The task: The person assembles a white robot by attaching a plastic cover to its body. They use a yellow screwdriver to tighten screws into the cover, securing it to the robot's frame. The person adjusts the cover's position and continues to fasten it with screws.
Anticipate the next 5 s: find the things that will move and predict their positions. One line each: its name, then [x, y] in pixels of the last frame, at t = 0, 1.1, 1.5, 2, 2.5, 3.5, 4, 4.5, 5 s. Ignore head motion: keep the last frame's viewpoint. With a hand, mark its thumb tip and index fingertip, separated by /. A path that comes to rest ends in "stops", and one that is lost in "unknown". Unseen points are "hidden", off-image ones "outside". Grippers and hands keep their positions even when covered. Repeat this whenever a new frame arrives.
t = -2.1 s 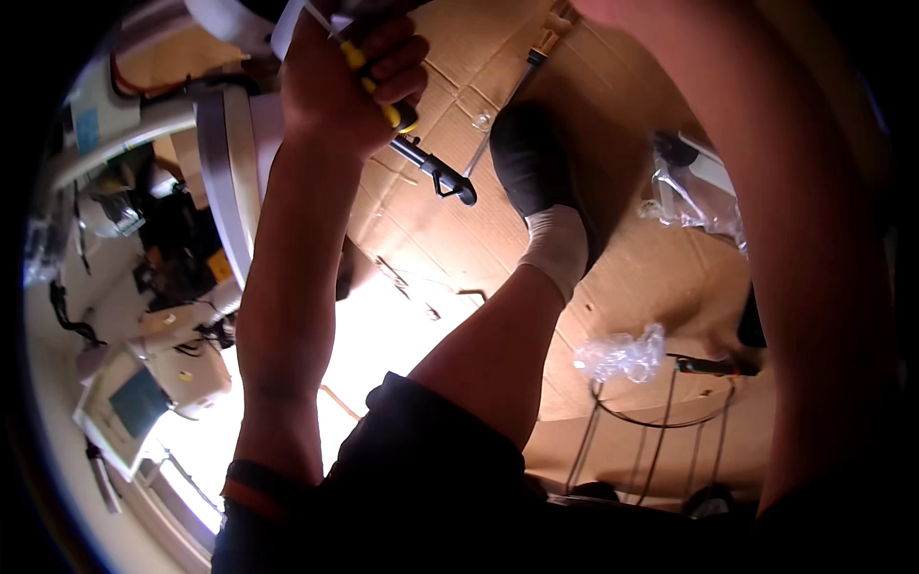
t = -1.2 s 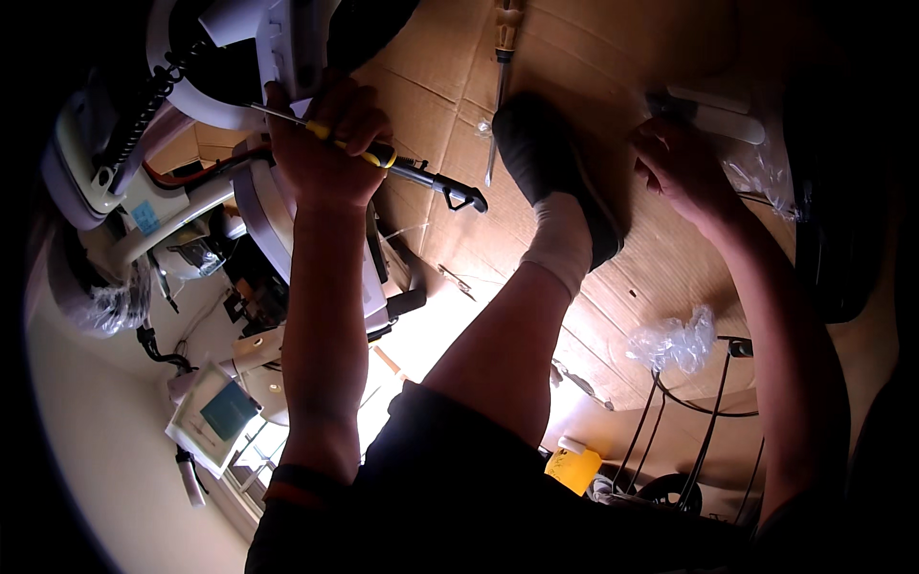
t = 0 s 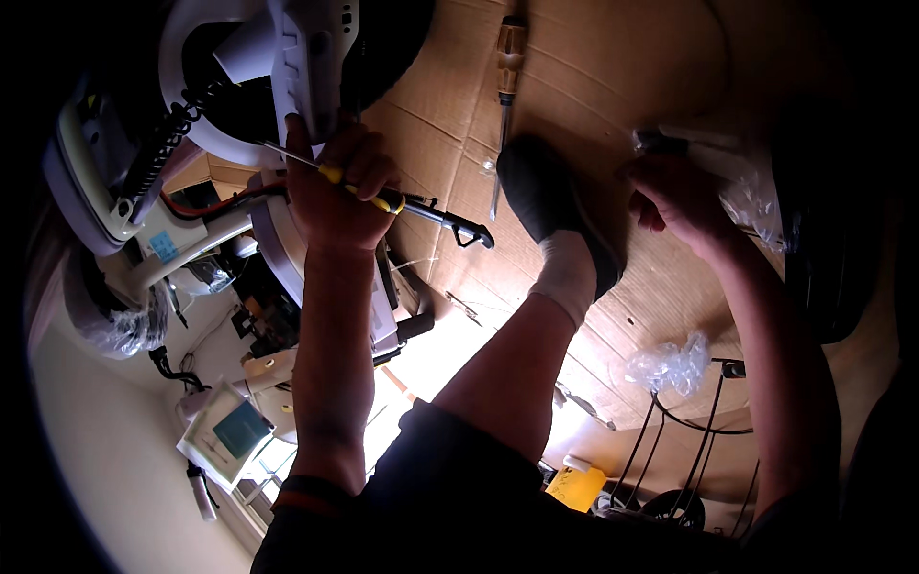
yellow and black screwdriver: [339, 177] [346, 189] [467, 268] [487, 256] [507, 247] [414, 187] [388, 183] [377, 154] [370, 153]
lavender ribbed plastic cover: [307, 60] [308, 74] [508, 127] [474, 136] [529, 145] [359, 96] [339, 104] [333, 84] [326, 89]
left hand: [293, 121]/[347, 110] [307, 128]/[345, 129] [460, 197]/[498, 220] [483, 210]/[486, 185] [496, 223]/[490, 193] [364, 130]/[420, 137] [328, 125]/[392, 144] [319, 110]/[379, 115] [308, 116]/[377, 116]
right hand: [627, 171]/[623, 183] [624, 172]/[626, 180] [632, 171]/[637, 188] [640, 171]/[644, 186] [624, 142]/[621, 140] [335, 40]/[405, 29] [309, 46]/[381, 29] [311, 33]/[363, 16] [307, 38]/[354, 18]

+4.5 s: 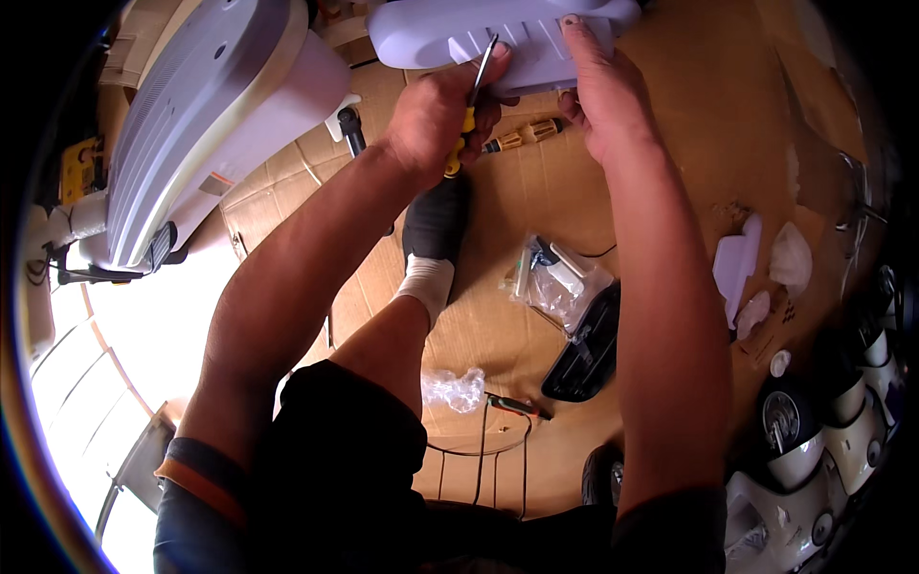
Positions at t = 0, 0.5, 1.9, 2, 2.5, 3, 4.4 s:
yellow and black screwdriver: [468, 118] [466, 111] [456, 109] [455, 105] [440, 95] [437, 102] [440, 110]
lavender ribbed plastic cover: [510, 39] [502, 32] [518, 46] [531, 39] [544, 22] [547, 22] [550, 27]
left hand: [502, 47]/[506, 104] [496, 37]/[505, 102] [494, 27]/[516, 94] [498, 23]/[515, 89] [481, 17]/[502, 82] [483, 18]/[498, 83] [481, 21]/[504, 94]
right hand: [571, 20]/[566, 43] [568, 17]/[565, 37] [550, 212]/[539, 209] [526, 254]/[520, 252] [519, 266]/[508, 270] stops

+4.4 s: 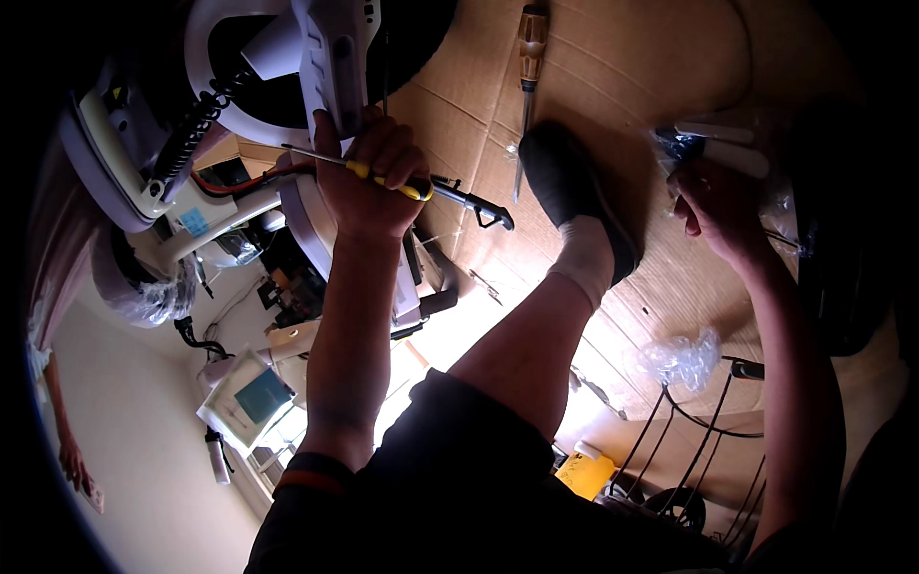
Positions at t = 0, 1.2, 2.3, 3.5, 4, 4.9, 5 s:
yellow and black screwdriver: [360, 171] [602, 197] [485, 263] [408, 163] [408, 128] hidden hidden
lavender ribbed plastic cover: [330, 55] [624, 87] hidden [458, 191] stops
lavender ribbed plastic cover: hidden hidden [548, 69] [386, 9] [385, 7] [624, 159] [622, 154]
left hand: [317, 113]/[363, 122] [614, 132]/[635, 176] [474, 220]/[475, 229] [347, 111]/[403, 128] [336, 91]/[411, 93] [539, 231]/[521, 185] [539, 232]/[519, 184]

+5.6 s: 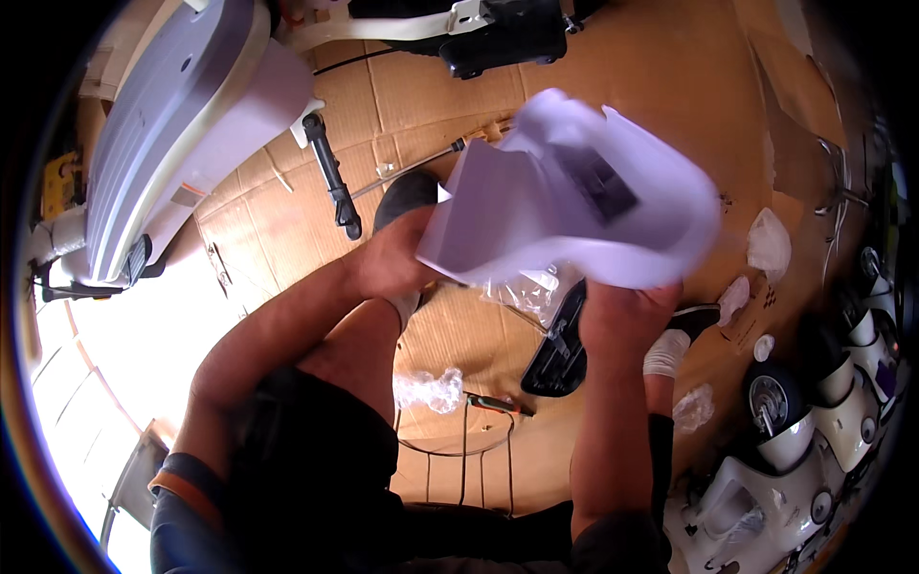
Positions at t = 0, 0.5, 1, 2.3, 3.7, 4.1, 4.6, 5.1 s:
yellow and black screwdriver: hidden [398, 163] [445, 130] [424, 243] [447, 144] [451, 117] [426, 108] [413, 109]
lavender ribbed plastic cover: [497, 230] [497, 230] [497, 230] [565, 215] [530, 59] [544, 80] [565, 69] [550, 64]
lavender ribbed plastic cover: [574, 194] [481, 52] [512, 61] [647, 201] stops
left hand: [481, 258]/[494, 227] [404, 62]/[472, 115] [466, 50]/[464, 98] [466, 210]/[474, 216] [477, 54]/[492, 109] [491, 41]/[489, 100] [476, 34]/[487, 92] [458, 37]/[474, 94]
right hand: [587, 238]/[619, 196] [447, 106]/[451, 72] [553, 105]/[600, 97] [582, 283]/[584, 235] [548, 56]/[523, 58] [504, 255]/[490, 249] [469, 289]/[459, 284] [482, 285]/[467, 286]

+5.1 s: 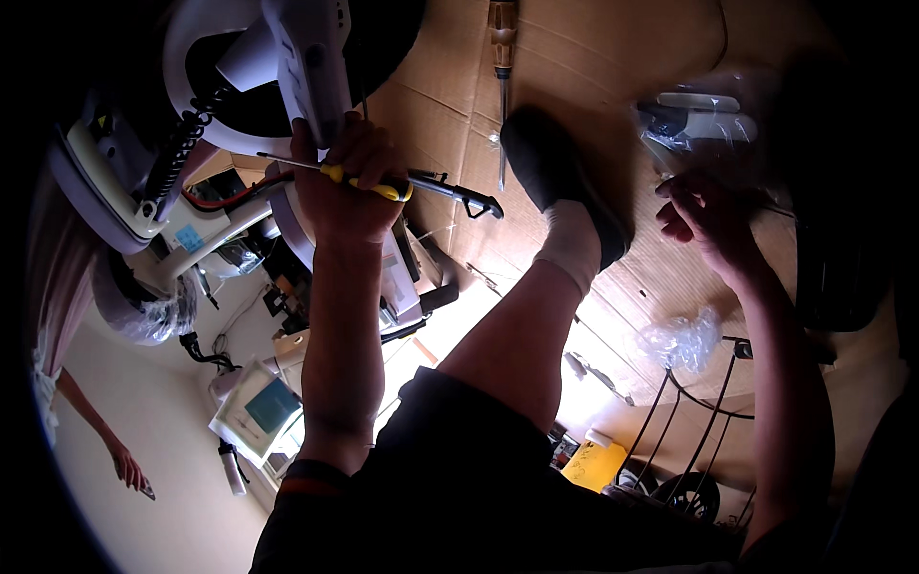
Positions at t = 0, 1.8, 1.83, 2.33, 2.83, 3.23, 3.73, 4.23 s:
yellow and black screwdriver: [337, 174] [334, 170] [333, 168] [335, 171] [331, 164] [335, 163] [295, 173] [331, 124]
left hand: [303, 120]/[344, 120] [291, 120]/[343, 108] [290, 120]/[342, 108] [291, 116]/[352, 100] [295, 115]/[343, 95] [298, 110]/[343, 107] [298, 113]/[282, 90] [345, 84]/[307, 35]

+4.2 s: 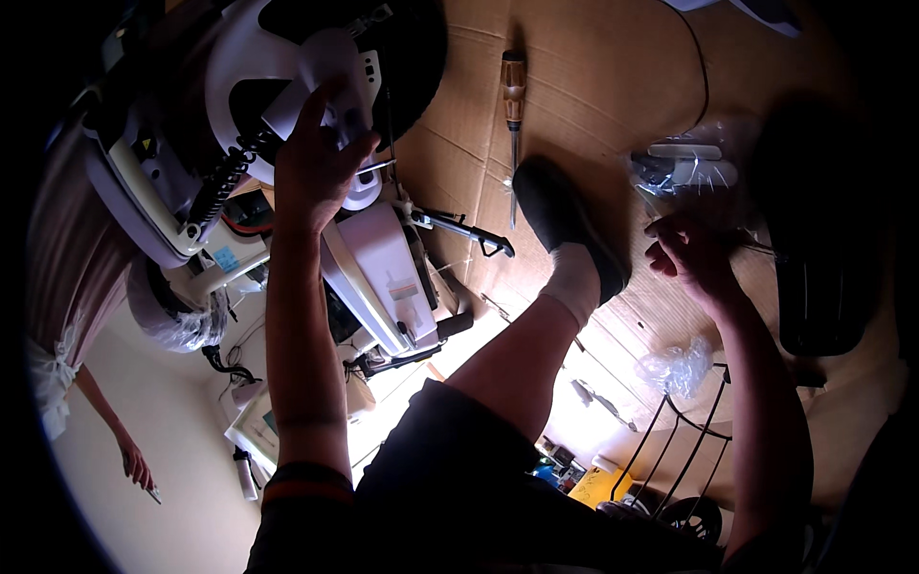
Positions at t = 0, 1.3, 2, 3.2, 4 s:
yellow and black screwdriver: [365, 169] [364, 175] [363, 198] stops
left hand: [377, 135]/[342, 86] [354, 135]/[329, 122] [327, 148]/[375, 142] stops

